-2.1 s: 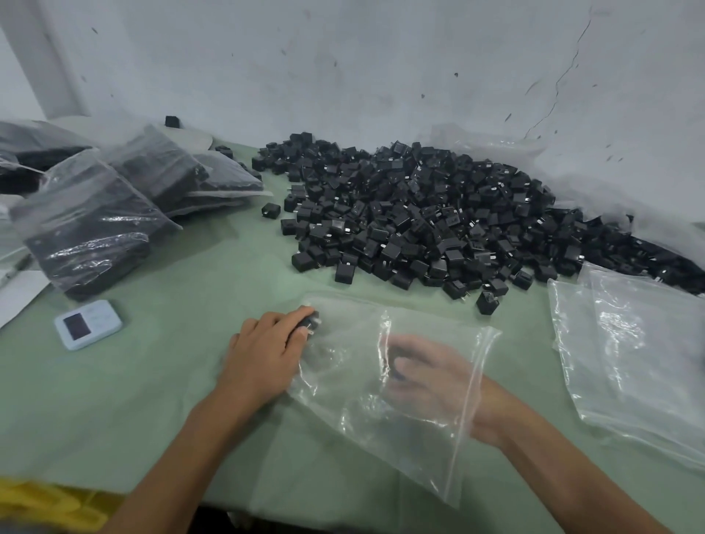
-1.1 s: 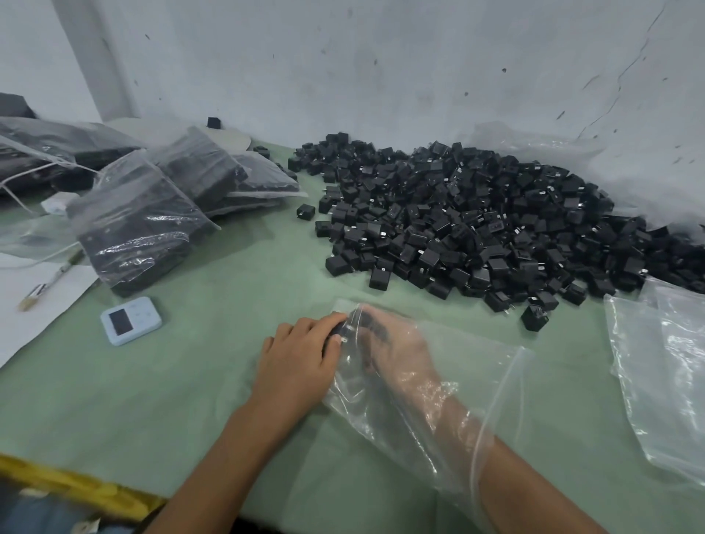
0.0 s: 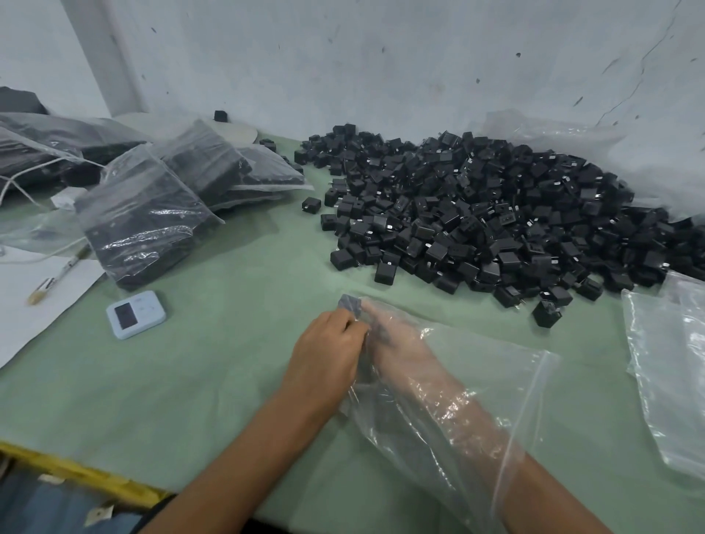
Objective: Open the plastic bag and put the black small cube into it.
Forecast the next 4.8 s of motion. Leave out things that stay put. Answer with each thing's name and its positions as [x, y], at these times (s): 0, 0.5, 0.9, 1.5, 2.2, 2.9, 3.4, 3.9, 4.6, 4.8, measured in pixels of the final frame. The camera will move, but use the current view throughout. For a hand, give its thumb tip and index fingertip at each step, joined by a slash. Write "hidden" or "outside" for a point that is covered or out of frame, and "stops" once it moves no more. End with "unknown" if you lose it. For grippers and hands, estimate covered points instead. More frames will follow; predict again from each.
black cube plug adapter: [350, 305] [355, 309] [353, 311] [355, 312] [355, 313] [358, 323] [352, 319] [352, 316] [346, 316] hidden
row of black cube adapters: [349, 332] [347, 334] [345, 336] [317, 362] [332, 356] [325, 370] [335, 371] [337, 360] hidden hidden
left hand: [345, 349]/[354, 347] [330, 358]/[338, 352] [344, 340]/[326, 313] [327, 393]/[307, 373] [324, 358]/[306, 367] [355, 296]/[361, 305] [334, 344]/[340, 329] [319, 344]/[324, 348] [354, 332]/[320, 291] [359, 321]/[353, 295]
right hand: [368, 330]/[363, 296] [361, 332]/[371, 298] [350, 328]/[348, 308] [345, 340]/[361, 305] [345, 334]/[357, 319] [349, 345]/[365, 321] [340, 345]/[360, 333] [354, 354]/[357, 327] [372, 350]/[359, 312] [363, 342]/[358, 306]

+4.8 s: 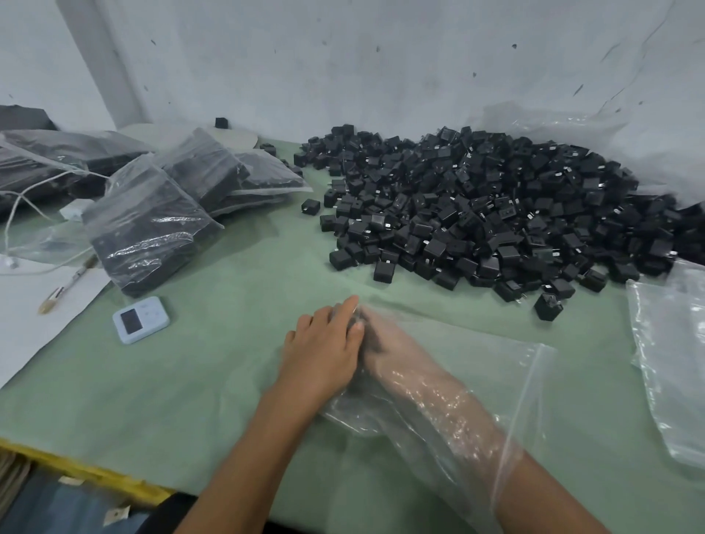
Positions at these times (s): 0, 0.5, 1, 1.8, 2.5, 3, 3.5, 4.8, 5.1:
clear plastic zip bag: [443, 396] [434, 401] [422, 406] [421, 408] [419, 401] [433, 410] [428, 406] [416, 390] [414, 387]
black cube plug adapter: [548, 306] [548, 306] [557, 330] outside [500, 403] [419, 374] [380, 333] [366, 320] [364, 318]
row of black cube adapters: hidden hidden hidden hidden hidden hidden hidden [334, 370] [325, 393]
left hand: [357, 320]/[351, 294] [351, 320]/[352, 300] [352, 323]/[354, 304] [353, 322]/[358, 305] [353, 322]/[362, 306] [355, 323]/[364, 306] [353, 324]/[363, 307] [352, 323]/[345, 305] [352, 323]/[345, 302]
right hand: [361, 341]/[356, 305] [582, 321]/[564, 304] [578, 340]/[579, 337] outside/[539, 532] [498, 399]/[484, 382] [421, 376]/[400, 364] [372, 345]/[361, 346] [382, 333]/[377, 327] [382, 329]/[369, 320]

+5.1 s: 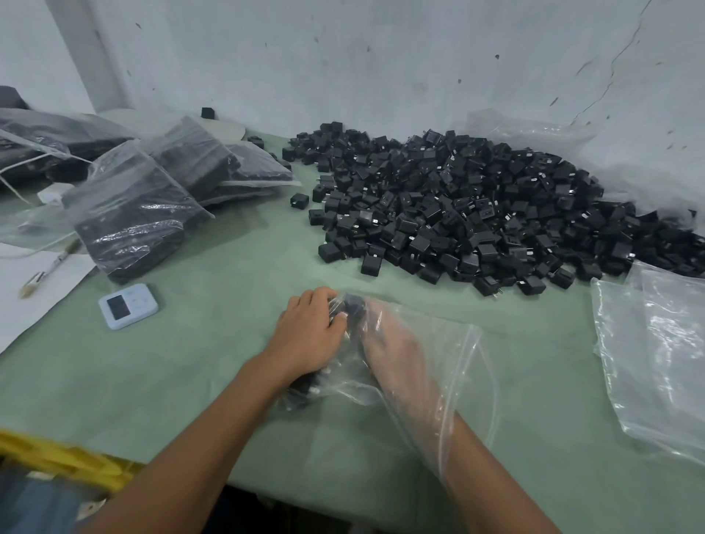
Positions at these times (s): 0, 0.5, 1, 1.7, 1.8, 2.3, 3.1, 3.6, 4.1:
clear plastic zip bag: [399, 372] [400, 377] [399, 371] [402, 376] [410, 375] [409, 377] [457, 414] [445, 424] [437, 435]
row of black cube adapters: [314, 378] [316, 367] [328, 337] [313, 363] [318, 366] [321, 361] [358, 350] [359, 344] [392, 330]
left hand: [340, 312]/[334, 292] [358, 296]/[361, 309] [340, 343]/[317, 294] [346, 298]/[350, 307] [348, 295]/[352, 304] [311, 287]/[322, 299] [340, 420]/[330, 353] [338, 373]/[335, 335] [382, 311]/[368, 299]
right hand: [370, 317]/[357, 308] [351, 315]/[346, 306] [355, 330]/[355, 302] [345, 332]/[341, 311] [349, 326]/[339, 320] [337, 329]/[341, 301] [382, 326]/[388, 299] [381, 359]/[383, 330] [379, 361]/[386, 329]

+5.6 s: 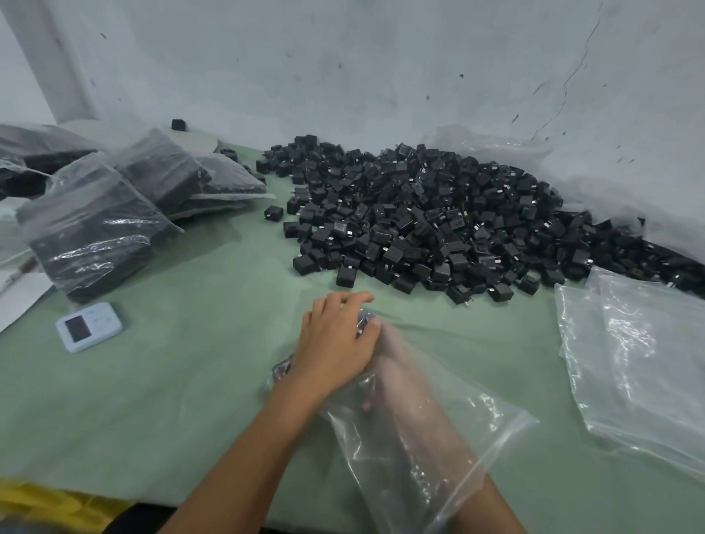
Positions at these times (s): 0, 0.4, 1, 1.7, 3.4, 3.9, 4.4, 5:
clear plastic zip bag: [413, 418] [409, 420] [420, 426] [421, 426] [403, 423] [411, 419] [389, 409] [382, 391]
row of black cube adapters: [319, 347] [320, 354] [361, 329] [359, 329] [331, 342] [337, 329] [331, 315] [303, 332]
left hand: [376, 316]/[373, 290] [449, 383]/[452, 391] [356, 324]/[360, 309] [368, 326]/[353, 301] [335, 362]/[317, 346] [335, 340]/[325, 321] [335, 338]/[321, 298] [352, 487]/[358, 480]
right hand: [358, 358]/[346, 334] [351, 356]/[344, 326] [346, 368]/[341, 331] [354, 386]/[348, 325] [341, 344]/[320, 356] [349, 361]/[362, 321] outside/[438, 520] [461, 295]/[473, 289]

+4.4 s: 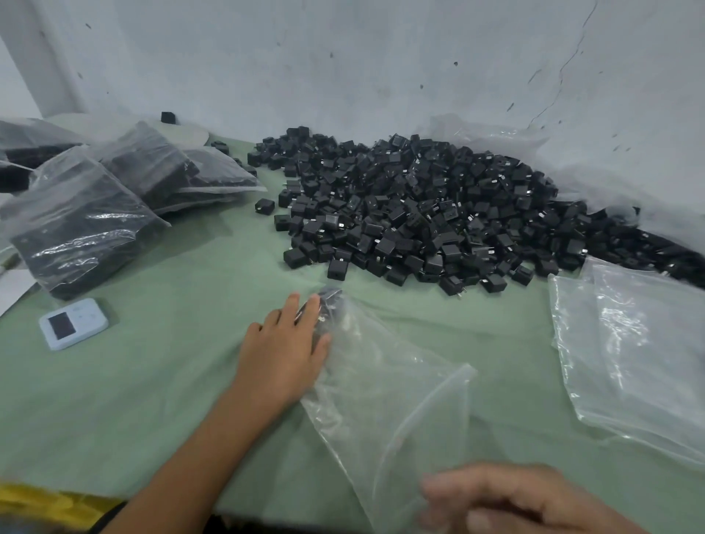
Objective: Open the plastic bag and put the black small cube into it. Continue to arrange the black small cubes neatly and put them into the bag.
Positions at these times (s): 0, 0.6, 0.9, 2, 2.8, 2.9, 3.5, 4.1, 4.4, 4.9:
clear plastic zip bag: [380, 402] [371, 384] [366, 391] [425, 452] [429, 466] [430, 467] [430, 469] [429, 470] [425, 468] [422, 473]
black cube plug adapter: [451, 285] [459, 287] [562, 381] [329, 399] [338, 420] [339, 422] [337, 430] [328, 437] [331, 435] [328, 441]
row of black cube adapters: [322, 308] [291, 326] [291, 326] [318, 370] [324, 362] [325, 362] [320, 370] stops
left hand: [325, 331]/[312, 291] [340, 481]/[347, 473] [410, 528]/[417, 485] [368, 488]/[376, 446] [284, 397]/[286, 360] [280, 397]/[281, 360] [265, 420]/[279, 380] [279, 411]/[278, 378] [276, 408]/[275, 373] [278, 406]/[270, 383]
right hand: outside/[423, 514] [454, 287]/[466, 280] [550, 374]/[522, 385] [334, 431]/[322, 401] [313, 430]/[307, 406] [316, 427]/[309, 392] [318, 436]/[307, 403] [298, 438]/[305, 419] [302, 437]/[306, 405] [299, 438]/[300, 410]

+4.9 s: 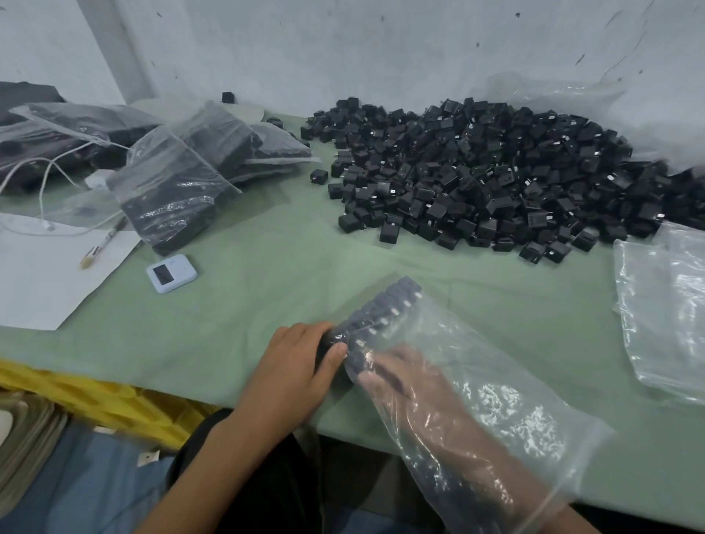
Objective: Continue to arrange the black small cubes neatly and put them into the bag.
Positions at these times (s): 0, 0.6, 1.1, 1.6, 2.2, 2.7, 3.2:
clear plastic zip bag: [471, 410] [468, 412] [487, 412] [507, 420] [487, 418] stops
black cube plug adapter: [386, 375] [377, 373] [403, 368] [415, 377] [402, 387] [379, 392] [383, 388]
row of black cube adapters: [372, 316] [373, 321] [371, 328] [386, 334] [376, 329] [372, 324] [376, 323]
left hand: [340, 345]/[332, 327] [347, 349]/[335, 317] [322, 315]/[319, 352] [371, 340]/[370, 370] [340, 334]/[336, 348] [345, 347]/[334, 352] [359, 342]/[352, 328]
right hand: [360, 371]/[359, 351] [352, 369]/[355, 363] [377, 366]/[364, 339] [395, 382]/[383, 361] [372, 387]/[369, 372] [356, 397]/[340, 368] [355, 402]/[349, 367]

